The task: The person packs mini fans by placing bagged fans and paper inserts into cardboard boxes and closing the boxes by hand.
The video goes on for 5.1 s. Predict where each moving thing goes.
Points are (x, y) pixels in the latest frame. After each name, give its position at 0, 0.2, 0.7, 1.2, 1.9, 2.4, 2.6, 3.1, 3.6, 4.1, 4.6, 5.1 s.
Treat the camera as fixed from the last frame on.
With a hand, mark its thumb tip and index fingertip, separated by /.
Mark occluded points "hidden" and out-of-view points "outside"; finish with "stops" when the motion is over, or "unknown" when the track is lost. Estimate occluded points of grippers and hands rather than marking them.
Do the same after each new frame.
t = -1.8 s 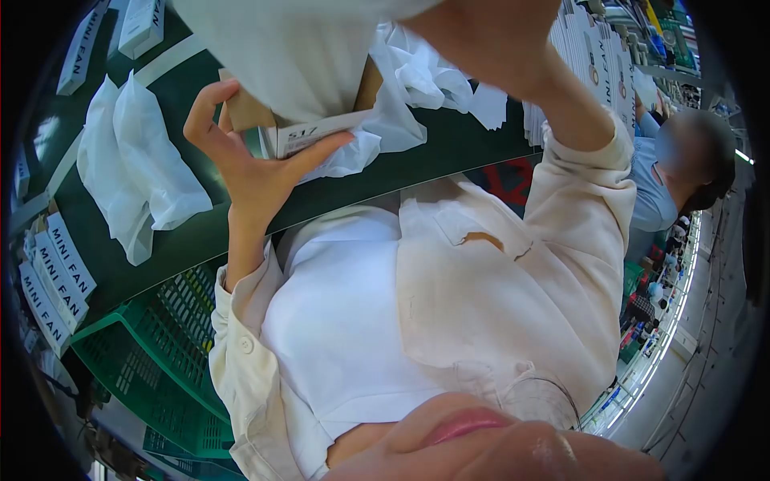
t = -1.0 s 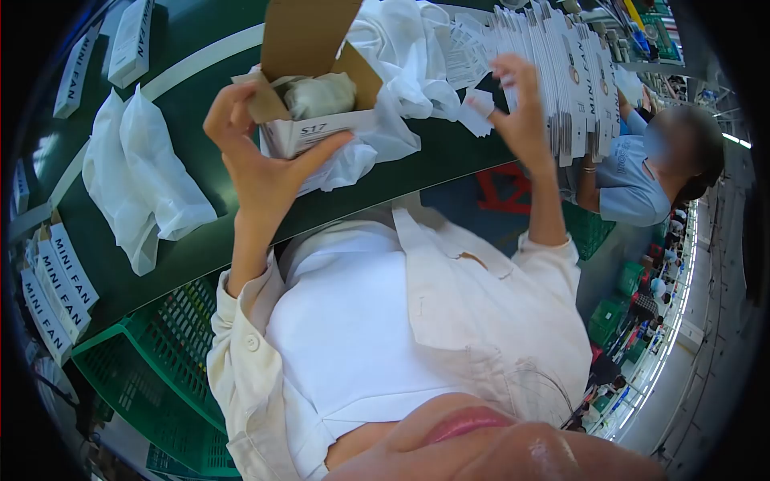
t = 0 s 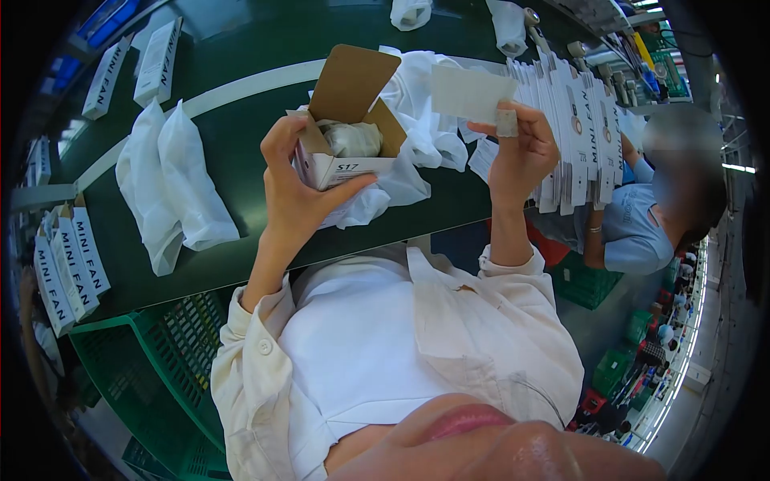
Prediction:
white mini fan box: (346, 144) (327, 143) (297, 166) (277, 139) (275, 120) (275, 120) (275, 120) (275, 120) (314, 125) (335, 113) (344, 102) (357, 90)
fan in white bag: (353, 138) (335, 136) (299, 136) hidden hidden hidden hidden hidden hidden (332, 104) (341, 97) hidden
white paper insert: (469, 93) (470, 117) (395, 138) (392, 126) (374, 169) (369, 176) (359, 172) (326, 139) (311, 18) (322, 83) (331, 66) hidden
left hand: (370, 179)/(304, 117) (356, 176)/(281, 119) (322, 173)/(237, 127) (289, 131)/(265, 104) (394, 209)/(372, 176) (381, 201)/(365, 175) (360, 182)/(349, 166) (317, 156)/(311, 143) (309, 119)/(267, 81) (352, 139)/(327, 123) (359, 133)/(341, 116) (391, 120)/(372, 95)
right hand: (496, 115)/(501, 108) (460, 119)/(469, 115) (397, 156)/(402, 157) (405, 142)/(423, 142) (374, 228)/(389, 193) (369, 218)/(380, 184) (370, 202)/(381, 171) (351, 153)/(354, 133) (305, 29)/(298, 16) (343, 82)/(334, 83) (354, 77)/(341, 73) (385, 92)/(364, 85)

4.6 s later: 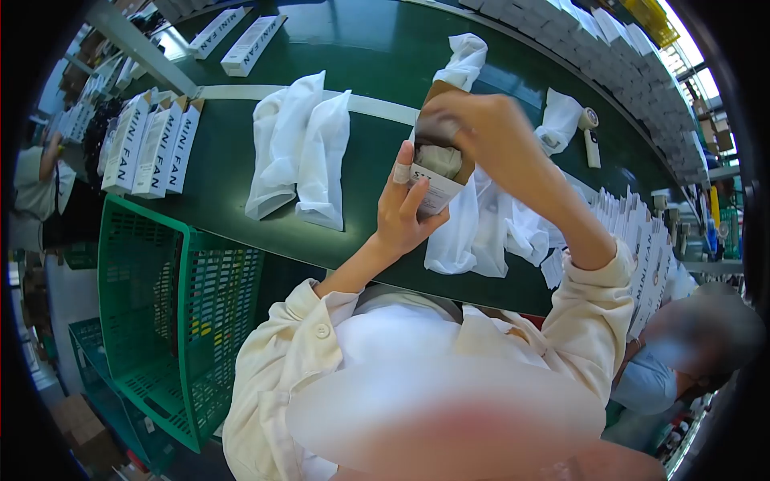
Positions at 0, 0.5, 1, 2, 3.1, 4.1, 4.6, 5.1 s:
white mini fan box: (438, 166) (455, 160) (415, 104) (276, 41) stops
white mini fan box: (184, 147) (184, 147) (184, 147) (262, 108) (372, 187) (342, 160) (405, 166) (422, 165)
fan in white bag: (462, 60) (462, 60) (462, 60) (457, 23) (376, 71) (319, 116) (371, 166) (381, 165)
left hand: (440, 200)/(430, 177) (473, 201)/(465, 171) (447, 127)/(376, 80) (263, 156)/(228, 102) (389, 174)/(327, 116) (355, 143)/(295, 98) (388, 191)/(328, 129) (398, 194)/(342, 125)
right hand: (456, 146)/(447, 138) (478, 173)/(462, 158) (441, 160)/(447, 99) (502, 6)/outside (364, 53)/(395, 25) (311, 110)/(322, 108) (533, 248)/(539, 220) (540, 271)/(545, 262)

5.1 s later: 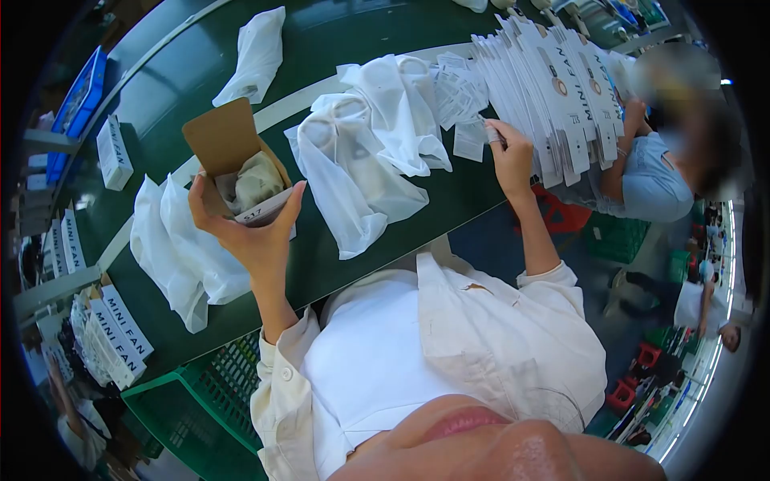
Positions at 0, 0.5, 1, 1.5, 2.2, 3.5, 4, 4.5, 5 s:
white mini fan box: (249, 186) (265, 193) (199, 252) (165, 161) (95, 153) stops
white mini fan box: (125, 320) (125, 320) (125, 320) (125, 320) (166, 187) (291, 172) (283, 169) (292, 162) (320, 161)
fan in white bag: (255, 182) (282, 173) hidden hidden hidden hidden hidden hidden hidden
fan in white bag: (253, 58) (253, 58) (253, 58) (253, 58) outside (279, 157) (285, 172) (294, 166) hidden
white paper insert: (491, 132) (469, 83) hidden hidden hidden hidden hidden hidden hidden
white paper insert: hidden hidden hidden hidden hidden hidden (477, 130) (465, 127) (346, 115)
left hand: (301, 181)/(202, 176) (328, 173)/(234, 161) (354, 157)/(299, 136) (133, 223)/(101, 233) (195, 215)/(149, 205) (332, 159)/(238, 155) (329, 166)/(238, 156) (335, 164)/(244, 147) (368, 151)/(322, 113)
right hand: (485, 137)/(483, 127) (467, 85)/(468, 77) (327, 194)/(320, 169) (210, 112)/(217, 92) outside (281, 167)/(271, 145) (455, 109)/(458, 82) (463, 130)/(455, 118) (351, 153)/(345, 145)

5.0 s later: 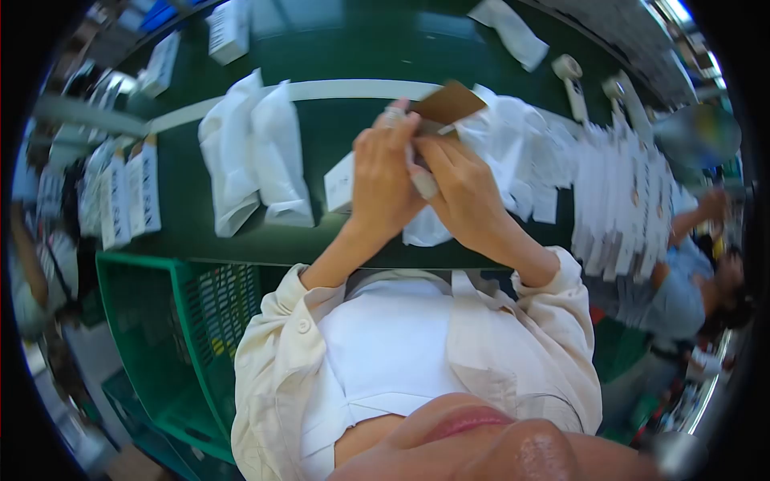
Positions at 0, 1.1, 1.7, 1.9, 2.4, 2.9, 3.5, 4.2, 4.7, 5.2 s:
white mini fan box: (403, 156) (323, 16) stops
white mini fan box: (143, 189) (172, 172) (178, 159) (291, 173) (379, 177) (416, 182) (468, 180) (470, 176) (659, 210) (321, 26)
fan in white bag: (282, 154) (287, 157) (333, 82) (288, 47) (343, 151) (374, 177) (356, 158) (370, 156) hidden hidden
left hand: (440, 171)/(421, 116) (170, 147)/(154, 146) (203, 134)/(156, 117) (325, 172)/(231, 126) (384, 192)/(311, 151) (395, 209)/(347, 160) (380, 189)/(325, 137) (385, 183)/(338, 135) (339, 123)/(315, 74) (288, 71)/(281, 50)
right hand: (428, 165)/(426, 154) (294, 168)/(271, 174) (341, 11)/outside unknown

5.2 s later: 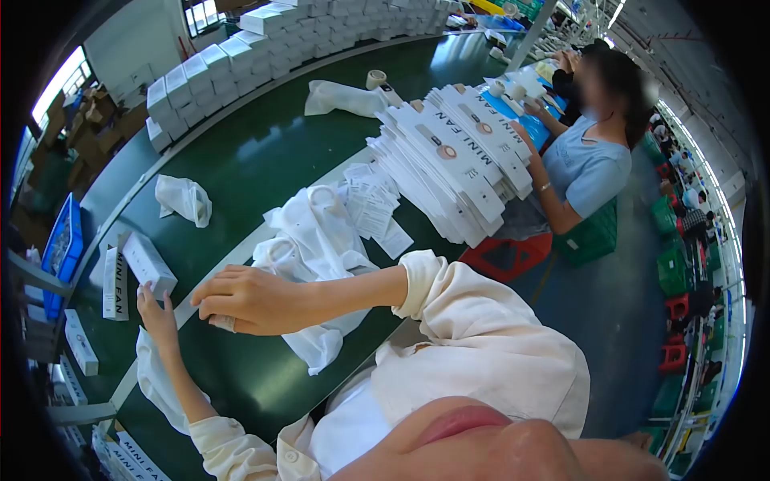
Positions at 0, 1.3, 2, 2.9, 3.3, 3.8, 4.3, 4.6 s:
white mini fan box: (149, 265) (109, 319) stops
fan in white bag: (183, 200) (183, 200) (183, 200) (265, 181) (281, 175) (200, 206) (225, 344) (230, 351)
fan in white bag: (343, 99) (343, 99) (343, 99) (343, 99) (299, 127) (199, 181) (222, 326) (228, 330)
left hand: (166, 294)/(150, 281) (189, 322)/(175, 313) (177, 260)/(157, 252) (269, 169)/(270, 162) (300, 155)/(304, 151) (170, 180)/(174, 173) (246, 351)/(243, 344) (270, 387)/(265, 368)
right hand: (222, 326)/(210, 313) (463, 308)/(374, 404) (447, 211)/(433, 330) (400, 151)/(387, 212) (437, 147)/(415, 209) (516, 156)/(497, 195) (308, 248)/(305, 243) (195, 207)/(194, 208)

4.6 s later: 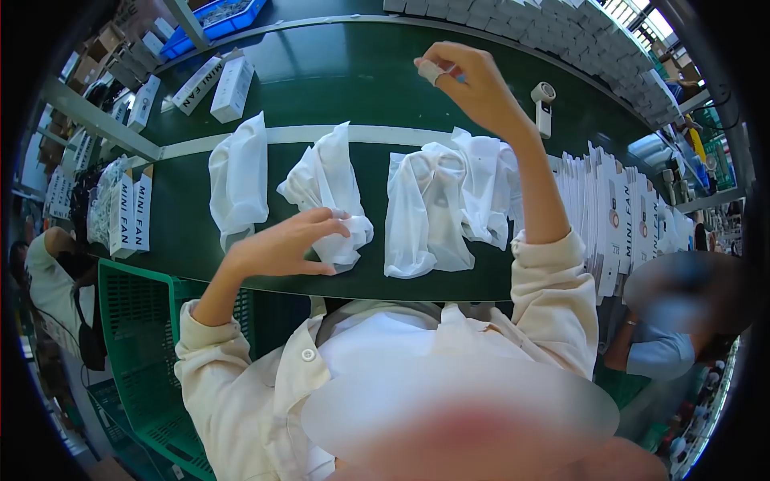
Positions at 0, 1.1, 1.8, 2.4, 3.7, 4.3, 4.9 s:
white mini fan box: (141, 210) (139, 179) (345, 178) (411, 207) (412, 200) (403, 197) (410, 199)
fan in white bag: (238, 180) (274, 165) (407, 42) (474, 114) (420, 200) (404, 190) (409, 194)
fan in white bag: (318, 200) (416, 221) stops
fan in white bag: (337, 183) (440, 197) stops
white paper insert: (532, 243) (532, 243) (532, 243) (532, 243) (532, 243) (532, 243) (553, 224)
left hand: (332, 255)/(345, 237) (148, 191)/(129, 180) (353, 211)/(311, 189) (413, 214)/(365, 149) (398, 226)/(353, 185) (385, 209)/(335, 175) (390, 213)/(338, 178)
right hand: (424, 70)/(420, 69) (275, 188)/(258, 187) outside (518, 28)/(503, 27) (478, 196)/(474, 181) (534, 229)/(539, 212) (536, 222)/(539, 215)

